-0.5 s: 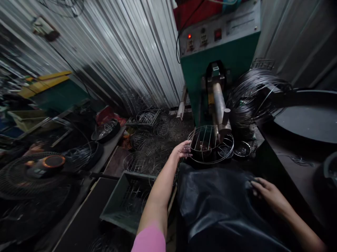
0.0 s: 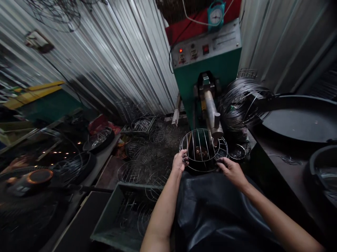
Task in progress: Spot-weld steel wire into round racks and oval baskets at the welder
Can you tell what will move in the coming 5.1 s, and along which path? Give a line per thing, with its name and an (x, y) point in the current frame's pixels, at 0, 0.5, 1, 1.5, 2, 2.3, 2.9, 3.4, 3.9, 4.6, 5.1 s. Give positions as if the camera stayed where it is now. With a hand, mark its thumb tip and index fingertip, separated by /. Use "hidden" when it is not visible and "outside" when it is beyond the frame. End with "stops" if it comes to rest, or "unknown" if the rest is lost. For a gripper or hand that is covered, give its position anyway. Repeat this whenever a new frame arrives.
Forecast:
round steel wire rack: (203, 149) (204, 145) (206, 145) (204, 142) (205, 143) (207, 144) (207, 144) (207, 144) (206, 143) (206, 142) (209, 141)
small bent wire pieces: (217, 160) (217, 154) (220, 152) (219, 148) (253, 172) (240, 173) (235, 180) (252, 178) (243, 171) (218, 155) (219, 153)
left hand: (186, 149)/(184, 153) (187, 146)/(185, 150) (189, 143)/(186, 148) (189, 141)/(186, 147) (184, 145)/(183, 147) (232, 181)/(233, 182) (233, 184)/(231, 188) (193, 153)/(188, 151) (191, 142)/(187, 145) (192, 144)/(187, 147) (194, 141)/(190, 144)
right hand: (216, 162)/(215, 163) (217, 156)/(216, 157) (218, 153)/(219, 155) (218, 149)/(218, 151) (249, 172)/(251, 171) (238, 173)/(236, 171) (235, 183)/(233, 183) (249, 182)/(248, 179) (241, 172)/(240, 172) (215, 155)/(216, 156) (218, 154)/(218, 155)

